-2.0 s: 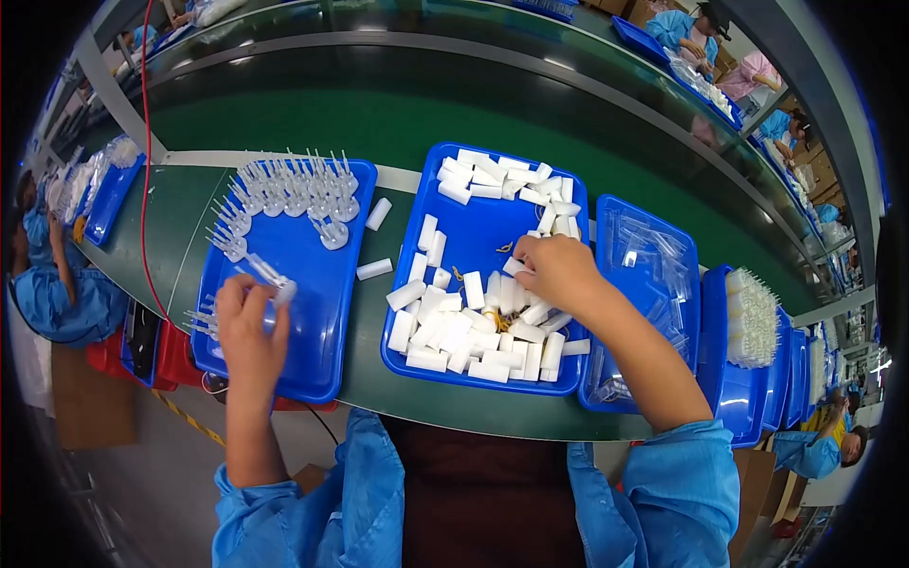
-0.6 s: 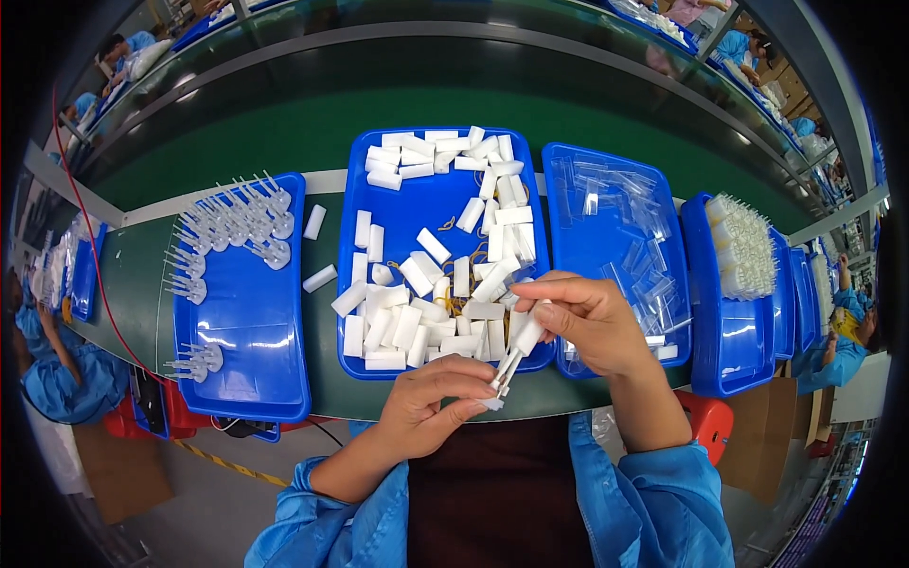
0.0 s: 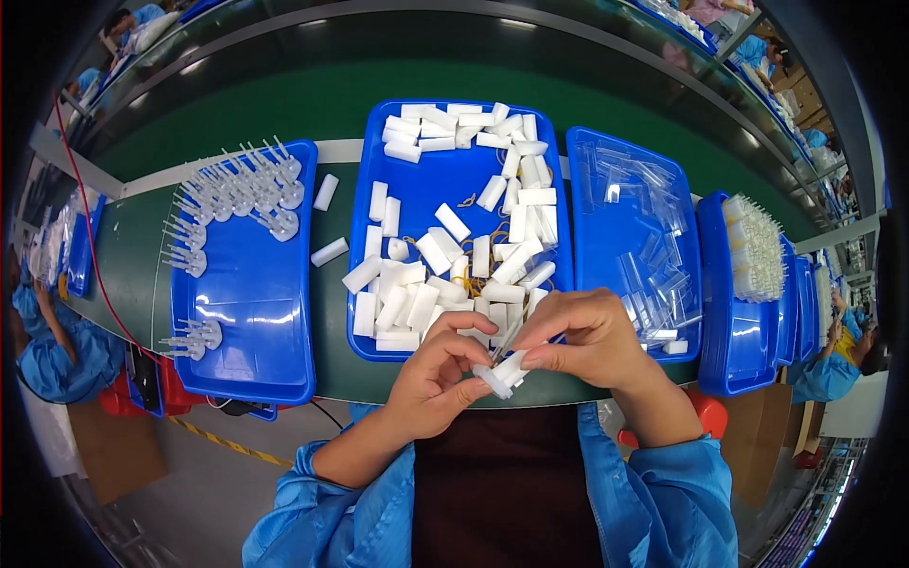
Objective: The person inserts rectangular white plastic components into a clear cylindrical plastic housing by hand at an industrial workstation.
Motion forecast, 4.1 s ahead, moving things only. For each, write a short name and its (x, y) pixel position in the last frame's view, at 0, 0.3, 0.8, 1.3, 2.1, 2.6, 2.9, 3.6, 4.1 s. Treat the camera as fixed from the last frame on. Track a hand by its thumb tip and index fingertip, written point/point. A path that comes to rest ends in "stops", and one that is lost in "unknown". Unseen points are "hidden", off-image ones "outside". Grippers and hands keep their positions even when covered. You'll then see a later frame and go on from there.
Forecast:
translucent round base with prongs: (491, 382) (480, 388) (446, 366) (476, 366) (494, 379) (477, 379) (468, 384) (440, 358) (471, 366)
white plastic block: (511, 369) (501, 361) (456, 334) (496, 335) (518, 359) (516, 370) (506, 376) hidden hidden
white plastic block: (453, 222) (453, 222) (447, 221) (483, 247) (522, 320) (493, 361) (482, 367) hidden hidden
white plastic block: (491, 193) (491, 193) (491, 193) (491, 193) (491, 193) (491, 193) (491, 193) (453, 219) (500, 267)
left hand: (490, 386)/(489, 360) (478, 399)/(474, 372) (449, 383)/(436, 356) (474, 376)/(479, 362) (486, 387)/(499, 379) (477, 386)/(467, 363) (469, 398)/(465, 372) (440, 369)/(435, 345) (466, 373)/(469, 359)
right hand: (522, 367)/(522, 349) (509, 359)/(505, 338) (460, 228)/(444, 203) (477, 241)/(456, 226) (533, 315)/(523, 297) (509, 362)/(502, 343) (500, 371)/(492, 350) (472, 226)/(450, 208) (517, 266)/(491, 249)

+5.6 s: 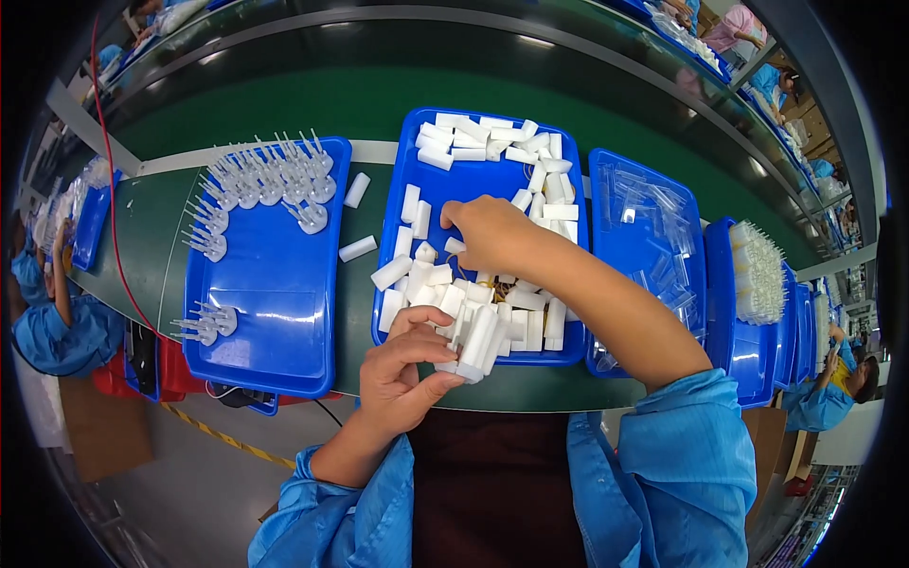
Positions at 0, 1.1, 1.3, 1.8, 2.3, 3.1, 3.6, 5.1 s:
translucent round base with prongs: (460, 371) (491, 372) (494, 376) (466, 377) (477, 368) (502, 376) (508, 388) (532, 378)
white plastic block: (456, 247) (519, 303) (513, 336) (471, 341) hidden hidden hidden hidden
white plastic block: (420, 219) (420, 219) (420, 219) (420, 219) (455, 240) (524, 284) (538, 309) hidden
left hand: (464, 386)/(455, 361) (485, 377)/(495, 367) (487, 389)/(500, 376) (466, 383)/(454, 363) (480, 382)/(470, 365) (502, 387)/(505, 372) (507, 399)/(516, 386) (548, 388)/(551, 354)
right hand: (464, 256)/(453, 229) (538, 297)/(524, 281) (534, 332)/(521, 314) (484, 311)/(462, 284) (463, 230)/(447, 218) (527, 273)/(496, 257) (542, 313)/(539, 293) (558, 379)/(562, 357)

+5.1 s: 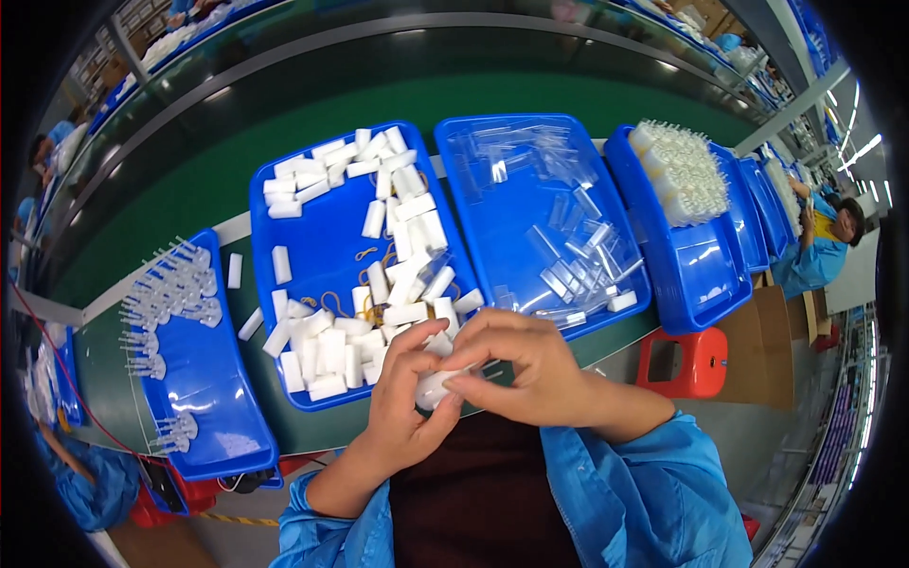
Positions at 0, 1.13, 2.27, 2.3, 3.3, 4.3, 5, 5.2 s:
translucent round base with prongs: (430, 392) (400, 368) (402, 363) (401, 364) (389, 357) (387, 355) (365, 370) (367, 380)
clear plastic sleeve: hidden (523, 253) (463, 307) (462, 307) (446, 310) (433, 316) (420, 340) (402, 367)
left hand: (462, 392)/(445, 360) (433, 367)/(419, 341) (438, 361)/(428, 335) (437, 361)/(427, 335) (420, 343)/(412, 330) (402, 339)/(404, 334) (387, 403)/(359, 311) (401, 462)/(336, 331)
right hand: (456, 386)/(447, 364) (511, 276)/(518, 245) (467, 312)/(461, 272) (465, 314)/(460, 274) (449, 314)/(448, 289) (435, 318)/(438, 289) (429, 344)/(424, 315) (419, 366)/(416, 339)

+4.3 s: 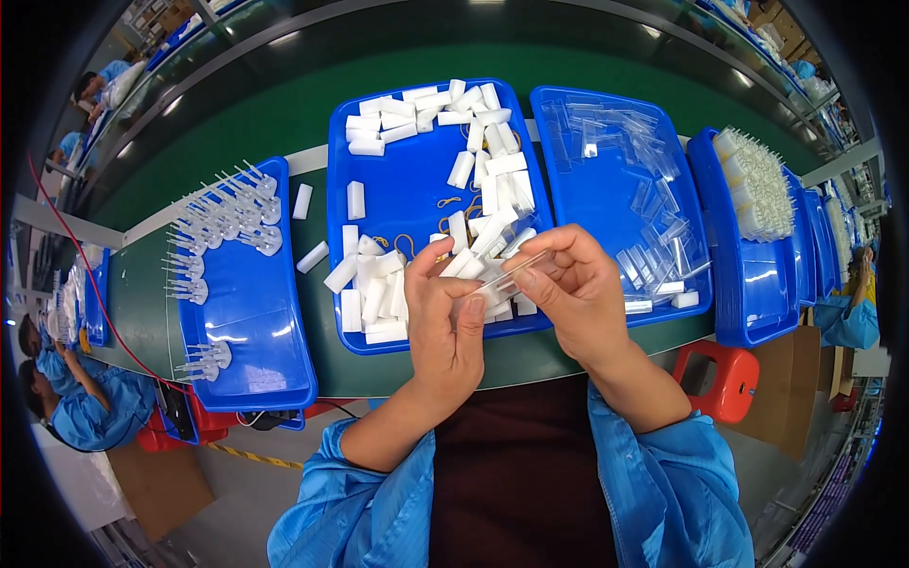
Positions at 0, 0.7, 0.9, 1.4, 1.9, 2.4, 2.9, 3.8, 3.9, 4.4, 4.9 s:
translucent round base with prongs: (459, 308) (438, 319) (442, 328) (487, 331) (466, 322) (472, 319) (470, 313) (466, 314) (465, 313) (462, 305) (459, 303)
clear plastic sleeve: (514, 275) (496, 298) (478, 321) (528, 346) (506, 335) hidden hidden hidden hidden hidden hidden
clear plastic sleeve: hidden hidden hidden hidden hidden (617, 198) (577, 248) (536, 268) (535, 269) (533, 271) (528, 271)
left hand: (478, 294)/(478, 290) (459, 356)/(440, 257) (459, 421)/(416, 273) (506, 343)/(499, 305) (484, 330)/(489, 301) (488, 326)/(495, 297) (498, 319)/(501, 296) (499, 318)/(497, 291) (498, 317)/(496, 289) (495, 309)/(491, 285) (490, 299)/(484, 280)
right hand: (517, 277)/(524, 249) (505, 304)/(506, 272) (491, 324)/(494, 296) (517, 358)/(524, 343) (657, 207)/(662, 200) (623, 211)/(625, 191) (576, 265)/(577, 206) (535, 282)/(536, 235) (535, 282)/(535, 235) (537, 276)/(530, 240) (530, 281)/(528, 249)

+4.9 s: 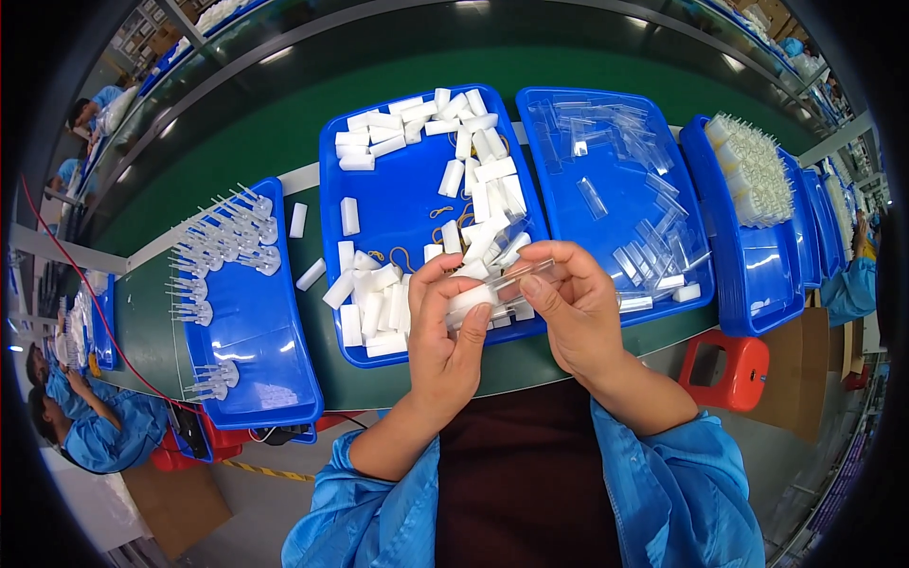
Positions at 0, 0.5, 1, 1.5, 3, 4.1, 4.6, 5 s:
clear plastic sleeve: (521, 277) (513, 291) (506, 291) (486, 310) hidden hidden hidden hidden
left hand: (485, 307)/(478, 288) (472, 298)/(470, 294) (471, 303)/(473, 294) (487, 339)/(453, 265) (494, 322)/(482, 292) (500, 321)/(488, 297) (499, 315)/(483, 294) (492, 308)/(475, 290)
right hand: (524, 286)/(520, 254) (516, 301)/(520, 269) (514, 297)/(512, 263) (499, 312)/(501, 250) (646, 192)/(642, 171) (528, 278)/(521, 229) (521, 274)/(510, 230) (517, 279)/(508, 231)

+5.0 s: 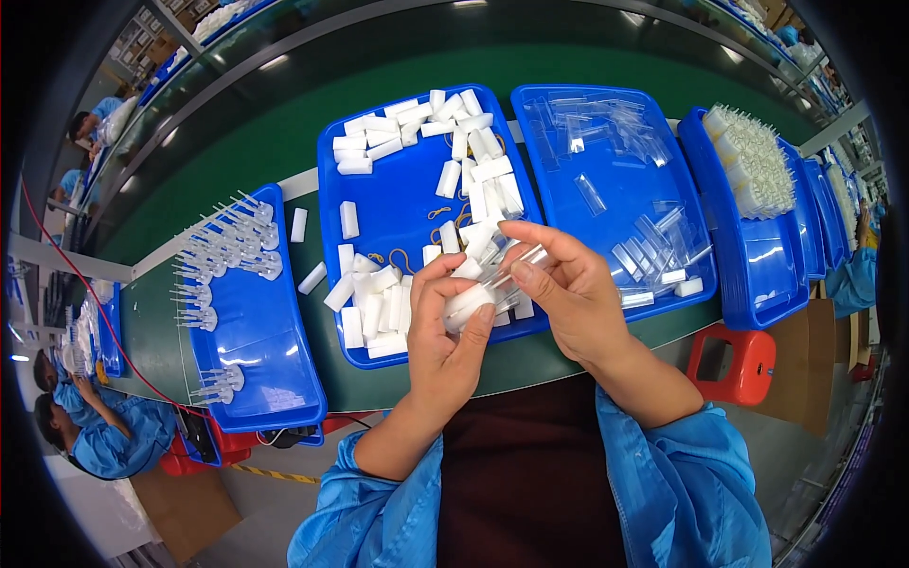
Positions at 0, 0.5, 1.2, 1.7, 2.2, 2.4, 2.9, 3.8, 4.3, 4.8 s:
clear plastic sleeve: (518, 268) (510, 268) (502, 277) (504, 287) (483, 313) (509, 330) hidden hidden hidden hidden
clear plastic sleeve: (589, 193) (589, 193) (589, 193) (589, 193) (589, 193) (589, 193) (589, 193) (530, 261) (520, 267) (522, 269)
left hand: (490, 308)/(473, 290) (469, 304)/(465, 288) (465, 299)/(467, 293) (465, 305)/(464, 290) (447, 342)/(454, 262) (486, 329)/(480, 285) (491, 329)/(481, 300) (495, 314)/(484, 291) (490, 313)/(479, 290) (496, 310)/(485, 286)
right hand: (513, 277)/(503, 230) (508, 278)/(505, 232) (503, 287)/(494, 241) (498, 303)/(497, 265) (485, 320)/(492, 270) (511, 350)/(506, 316) (590, 216)/(592, 191) (535, 268)/(525, 215) (518, 276)/(508, 230) (522, 278)/(514, 234)

